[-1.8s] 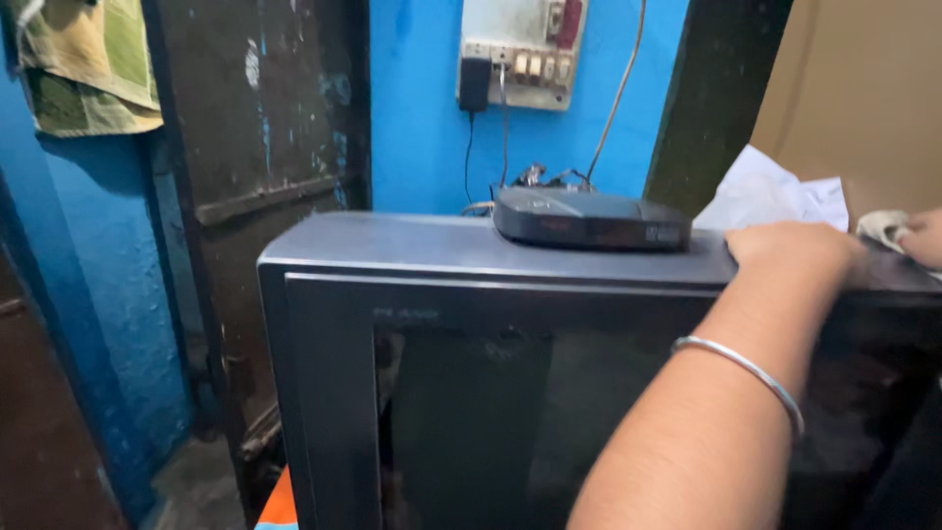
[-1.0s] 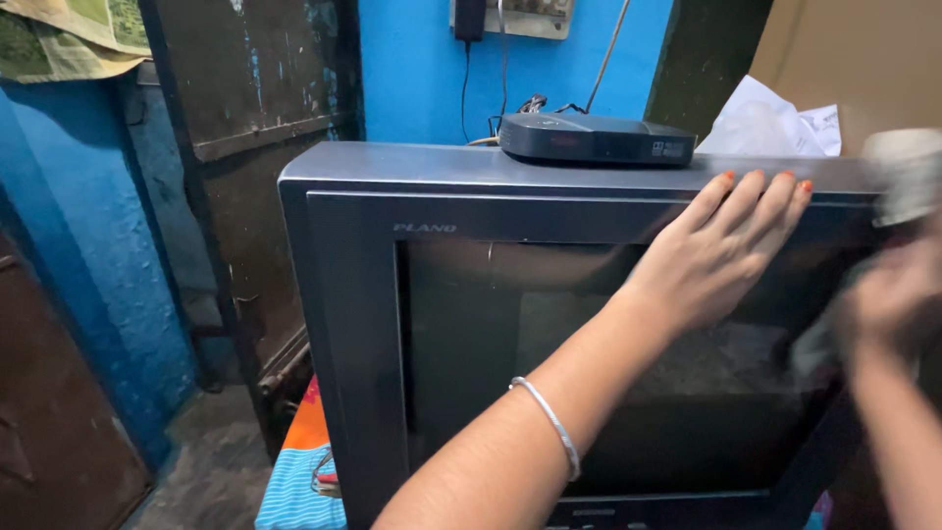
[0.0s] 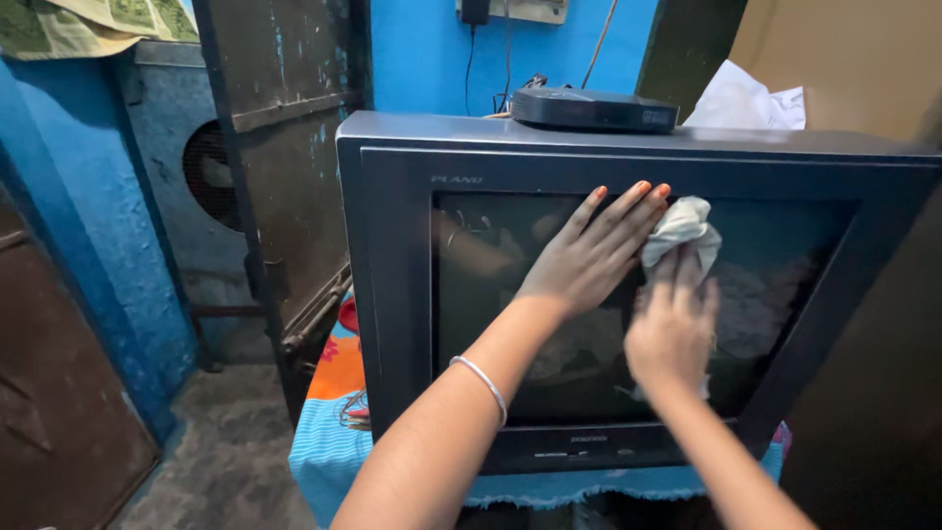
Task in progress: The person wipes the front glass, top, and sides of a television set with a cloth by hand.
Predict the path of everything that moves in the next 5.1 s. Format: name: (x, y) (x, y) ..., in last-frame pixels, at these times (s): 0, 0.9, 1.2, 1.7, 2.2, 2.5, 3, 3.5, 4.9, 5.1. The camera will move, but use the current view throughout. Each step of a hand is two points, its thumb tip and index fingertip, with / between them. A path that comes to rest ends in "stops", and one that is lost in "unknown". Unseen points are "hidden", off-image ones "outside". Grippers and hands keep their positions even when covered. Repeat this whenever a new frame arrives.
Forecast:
off-white cleaning cloth: (683, 250) (790, 258) (687, 286) (797, 273) (755, 364) (677, 316) (788, 282) (757, 242) (529, 224) (528, 194)
left hand: (636, 255)/(663, 198) (632, 265)/(663, 214) (631, 264)/(660, 215) (618, 272)/(653, 225) (606, 289)/(647, 236) (576, 278)/(597, 215) (554, 266)/(572, 213) (553, 267)/(572, 215) (550, 279)/(523, 226) (499, 236)/(506, 178)
right hand: (640, 294)/(676, 251) (761, 275)/(780, 248) (657, 302)/(683, 265) (782, 293)/(788, 279) (727, 382)/(736, 368) (638, 347)/(658, 314) (796, 287)/(803, 261) (757, 256)/(762, 225) (567, 190)/(605, 137) (571, 195)/(606, 141)

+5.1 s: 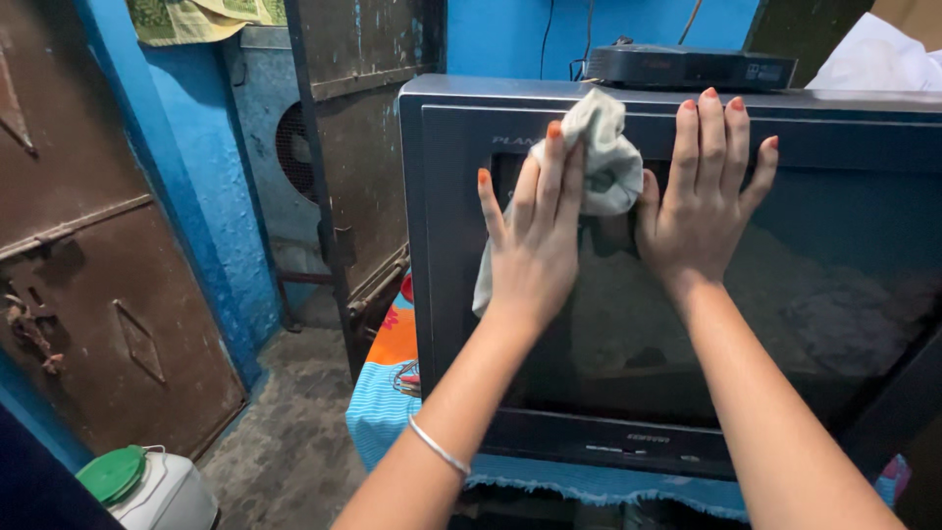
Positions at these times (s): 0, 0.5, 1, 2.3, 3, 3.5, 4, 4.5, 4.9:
off-white cleaning cloth: (592, 165) (562, 118) (645, 127) (558, 154) (571, 201) (580, 217) (603, 221) (648, 229) (657, 218)
left hand: (556, 211)/(568, 145) (512, 155)/(545, 83) (608, 166)/(642, 106) (530, 192)/(536, 129) (570, 256)/(555, 203) (572, 273)/(566, 222) (597, 282)/(602, 212) (628, 151)/(613, 87) (625, 157)/(613, 91)
right hand: (641, 169)/(689, 109) (640, 167)/(686, 108) (637, 167)/(689, 108) (643, 166)/(694, 104) (641, 170)/(691, 109) (643, 172)/(694, 111) (614, 218)/(640, 169) (665, 225)/(654, 190) (671, 234)/(667, 195)

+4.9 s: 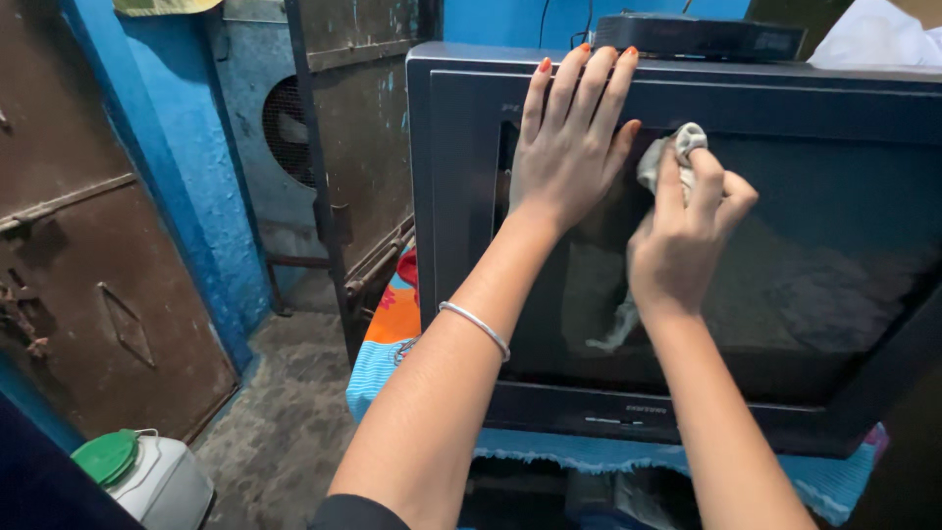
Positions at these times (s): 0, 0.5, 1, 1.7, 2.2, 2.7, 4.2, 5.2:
off-white cleaning cloth: (665, 184) (675, 172) (673, 195) (658, 229) (651, 242) (662, 228) (762, 244) (853, 249)
left hand: (635, 122)/(626, 51) (646, 126)/(625, 50) (643, 127)/(624, 52) (643, 128)/(625, 53) (647, 124)/(627, 48) (653, 124)/(620, 46) (721, 134)/(751, 55) (783, 130)/(782, 59)
right hand: (678, 201)/(676, 160) (663, 196)/(679, 157) (695, 174)/(693, 161) (680, 173)/(680, 152) (662, 164)/(666, 164) (696, 174)/(692, 160) (812, 183)/(804, 166) (918, 180)/(929, 160)

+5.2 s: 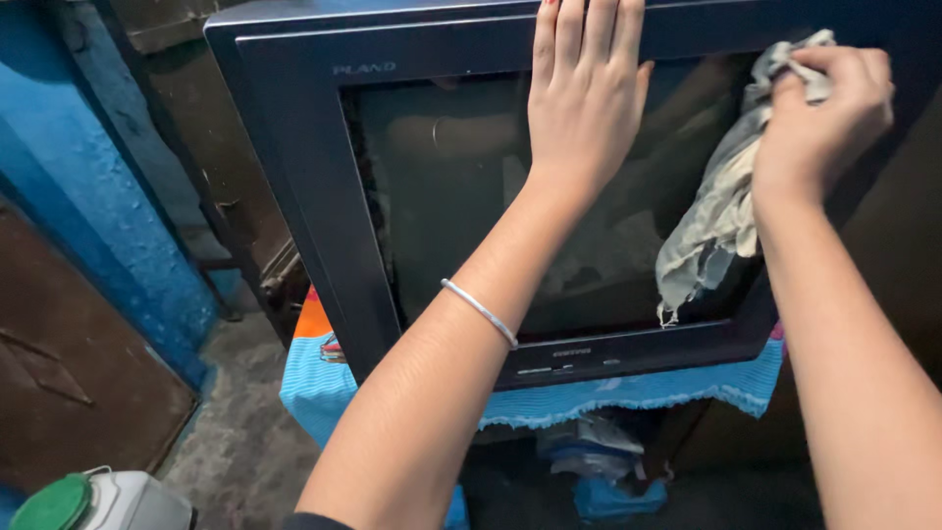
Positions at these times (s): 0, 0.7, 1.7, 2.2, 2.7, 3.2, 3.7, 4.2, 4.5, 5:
off-white cleaning cloth: (736, 177) (723, 184) (526, 174) (516, 188) (580, 142) (462, 158) (477, 130) (495, 133) (464, 141) (459, 127)
left hand: (647, 61)/outside (565, 77)/outside (500, 83)/outside (485, 94)/outside (485, 96)/outside (396, 35)/(386, 2) (394, 41)/outside outside/(373, 15) outside outside
right hand: (786, 99)/(792, 76) (772, 88)/(785, 75) (562, 65)/(545, 44) (533, 67)/(519, 53) (514, 67)/(504, 51) (439, 8)/(424, 8) outside outside outside (373, 3)/outside

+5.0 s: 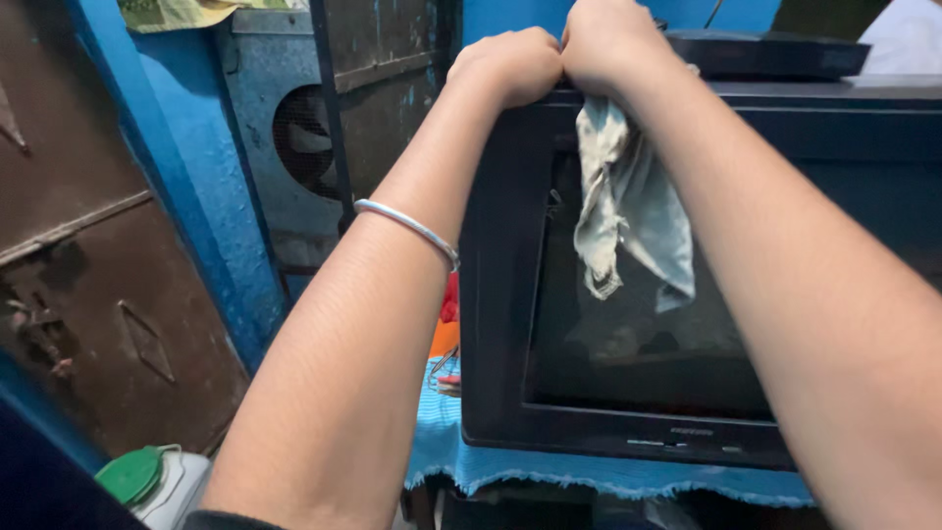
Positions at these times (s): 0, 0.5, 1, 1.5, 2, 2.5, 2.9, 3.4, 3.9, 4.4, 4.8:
off-white cleaning cloth: (626, 184) (622, 203) (619, 179) (620, 180) (611, 157) (618, 135) (572, 173) (618, 156) (623, 166) (613, 181) (607, 117)
left hand: (555, 59)/(554, 61) (569, 76)/(556, 80) (550, 74)/(550, 68) (543, 73)/(542, 66) (539, 69)/(533, 76) (549, 79)/(536, 74) (529, 69)/(536, 67) outside/(532, 40) outside/(531, 27) outside/(528, 21) (577, 34)/(541, 59)
right hand: (571, 66)/(566, 54) (584, 73)/(575, 65) (556, 67)/(563, 57) (588, 74)/(576, 64) (566, 81)/(580, 69) (582, 80)/(596, 67) (580, 79)/(586, 68) (563, 53)/(571, 43) (536, 66)/(544, 61) (538, 84)/(543, 87) (579, 152)/(575, 82)

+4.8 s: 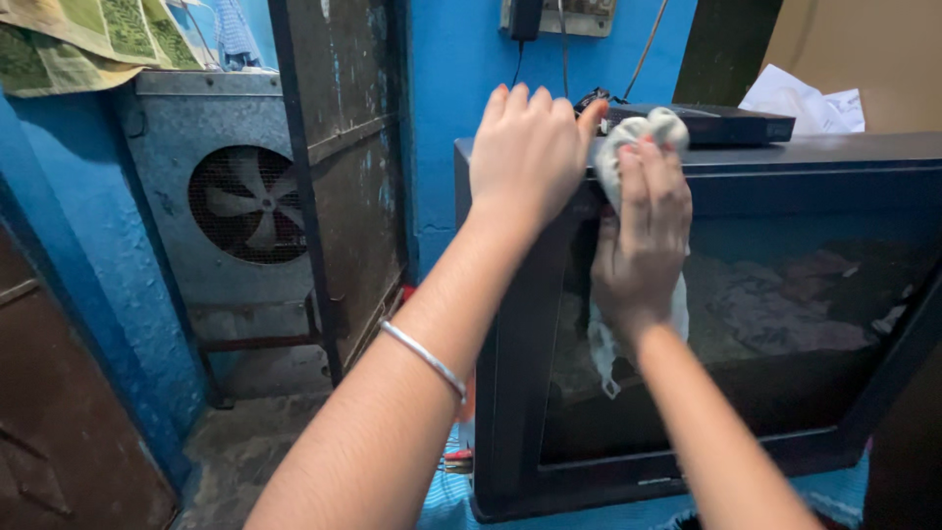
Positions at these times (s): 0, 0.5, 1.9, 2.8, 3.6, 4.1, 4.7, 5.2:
off-white cleaning cloth: (640, 184) (650, 228) (563, 340) (469, 457) (464, 481) (445, 341) (466, 311) (450, 274)
left hand: (597, 110)/(554, 130) (587, 215)/(579, 146) (539, 303)/(529, 231) (418, 459)/(433, 433) (434, 453)/(440, 433) (449, 309)/(448, 283) (475, 262)/(462, 246) (486, 273)/(449, 223)
right hand: (612, 215)/(609, 155) (604, 250)/(676, 211) (495, 343)/(527, 299) (434, 463)/(429, 449) (439, 458)/(439, 453) (429, 294)/(441, 286) (444, 244)/(443, 179) (490, 248)/(540, 175)

